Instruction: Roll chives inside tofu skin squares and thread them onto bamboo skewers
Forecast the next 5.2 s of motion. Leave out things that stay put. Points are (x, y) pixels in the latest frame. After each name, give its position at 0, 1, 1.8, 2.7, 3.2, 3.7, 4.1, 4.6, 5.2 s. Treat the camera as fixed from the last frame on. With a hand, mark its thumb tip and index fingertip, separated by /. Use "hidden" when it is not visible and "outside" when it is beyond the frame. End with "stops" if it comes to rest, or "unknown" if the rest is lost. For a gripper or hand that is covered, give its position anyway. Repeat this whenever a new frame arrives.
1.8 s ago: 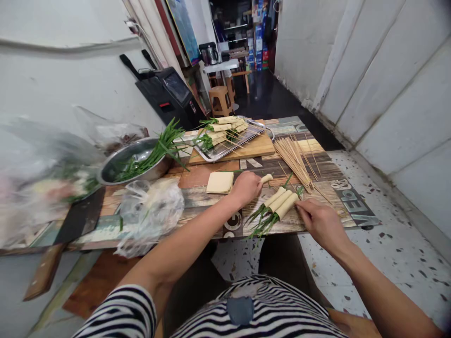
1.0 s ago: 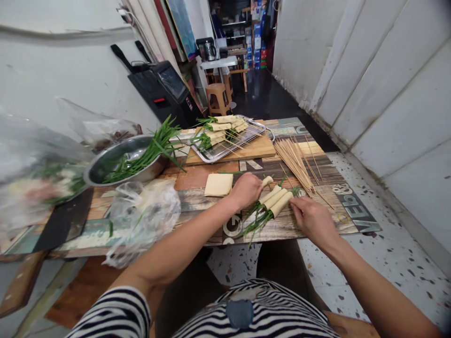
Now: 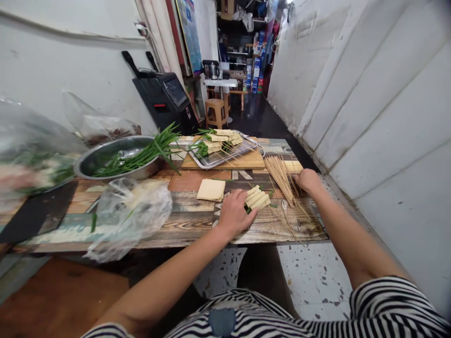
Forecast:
skewer of tofu skin chive rolls: (256, 199) (256, 199) (256, 198) (256, 196) (256, 194) (257, 195) (256, 196) (232, 179) (194, 141)
single tofu skin chive roll: (252, 192) (251, 191) (251, 191) (252, 190) (252, 189) (252, 189) (251, 190) (231, 171) hidden
bamboo skewer: hidden (290, 228) (284, 218) (268, 219) (265, 214) (261, 211) (267, 215) (254, 195) hidden
left hand: (256, 209)/(250, 196) (253, 209)/(249, 202) (255, 209)/(250, 208) (255, 207)/(251, 207) (255, 206)/(250, 208) (254, 206)/(250, 208) (254, 208)/(251, 204) (205, 231)/(199, 218) (193, 265)/(199, 256)
right hand: (296, 176)/(302, 177) (308, 264)/(299, 247) (295, 255)/(288, 239) (283, 239)/(276, 228) (281, 233)/(272, 224) (272, 223)/(264, 215) (273, 222)/(277, 229) (259, 206)/(267, 215) (202, 159)/(210, 157)

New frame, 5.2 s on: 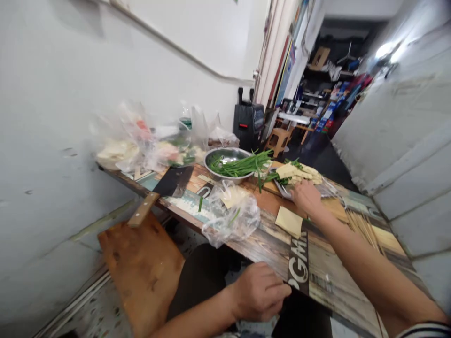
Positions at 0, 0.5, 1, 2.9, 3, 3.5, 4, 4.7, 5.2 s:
tofu skin square: hidden (283, 218) (283, 217) hidden hidden (308, 258) (314, 266) stops
small bunch of chives: hidden hidden hidden (237, 166) (238, 165) (246, 169) (256, 173) (270, 180) (279, 180)
left hand: (282, 301)/(289, 296) (288, 301)/(292, 295) (280, 281)/(286, 278) unknown
right hand: (291, 190)/(296, 190) (286, 225)/(283, 226) (284, 224)/(284, 227) (236, 166)/(236, 165) (236, 165)/(237, 163) unknown

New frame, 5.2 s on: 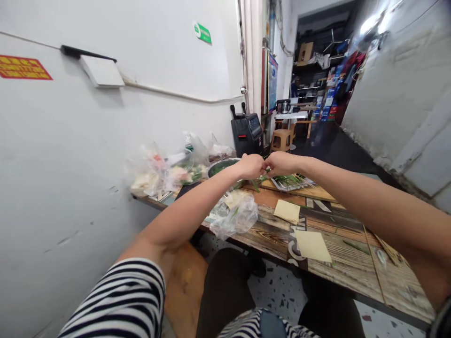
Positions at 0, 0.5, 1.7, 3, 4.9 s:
small bunch of chives: (262, 175) (261, 175) (278, 204) (296, 208) (319, 246)
left hand: (261, 172)/(261, 175) (261, 168)/(264, 173) (298, 190)/(298, 195) (295, 206)/(305, 206) (321, 247)/(321, 251)
right hand: (269, 176)/(267, 173) (259, 170)/(265, 172) (284, 185)/(290, 189) (304, 245)/(293, 229) (330, 251)/(325, 255)

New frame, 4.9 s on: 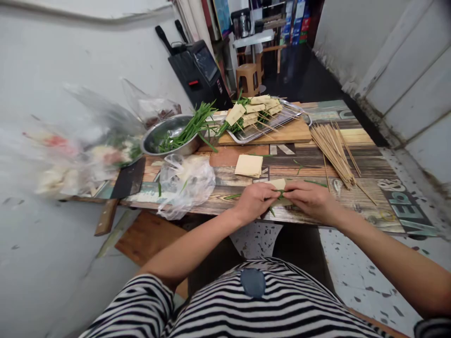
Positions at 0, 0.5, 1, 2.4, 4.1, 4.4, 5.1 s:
tofu skin square: (277, 187) (277, 187) (281, 186) (286, 185) (277, 184) stops
left hand: (280, 196)/(281, 199) (277, 206)/(276, 200) (275, 199)/(278, 196) (278, 195)/(281, 198) (274, 195)/(277, 195) (274, 199)/(278, 194) (272, 194)/(273, 195)

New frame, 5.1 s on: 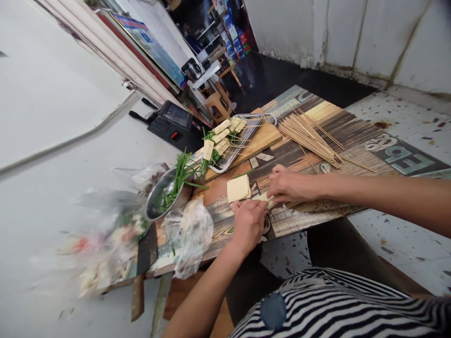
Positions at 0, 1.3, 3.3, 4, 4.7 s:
tofu skin square: (263, 199) (263, 200) (262, 197) (264, 192) (269, 193)
left hand: (266, 209)/(269, 209) (260, 207)/(264, 207) (263, 203)/(265, 197) (268, 198)/(268, 197) (267, 198)/(270, 199)

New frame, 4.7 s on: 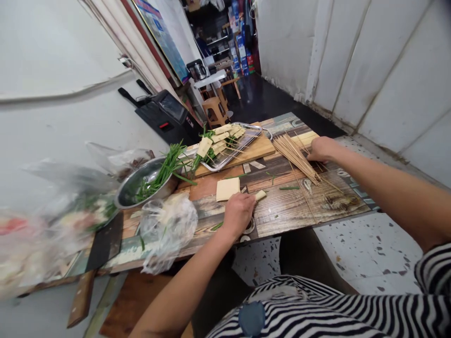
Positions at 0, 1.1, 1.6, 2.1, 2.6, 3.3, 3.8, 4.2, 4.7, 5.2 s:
tofu skin square: (258, 196) (259, 197) (260, 197) (259, 196) (259, 196) (260, 196) (259, 196) (260, 195) (260, 196) (264, 187)
bamboo skewer: hidden (289, 220) (287, 218) (277, 211) (268, 203) (280, 218) (277, 216) (275, 216) (269, 208) (271, 193)
left hand: (255, 201)/(257, 203) (256, 200)/(260, 200) (256, 199)/(260, 201) (257, 198)/(258, 202) (258, 200)/(259, 201) (256, 200)/(259, 201) (257, 199)/(259, 200) (257, 198)/(259, 202) (257, 198)/(258, 203) (260, 193)/(261, 193)
right hand: (306, 156)/(311, 155) (330, 258)/(311, 236) (324, 252)/(307, 235) (299, 227)/(287, 217) (282, 213)/(275, 204) (310, 247)/(297, 233) (303, 245)/(292, 230) (301, 244)/(288, 228) (286, 225)/(275, 214) (282, 203)/(278, 200)

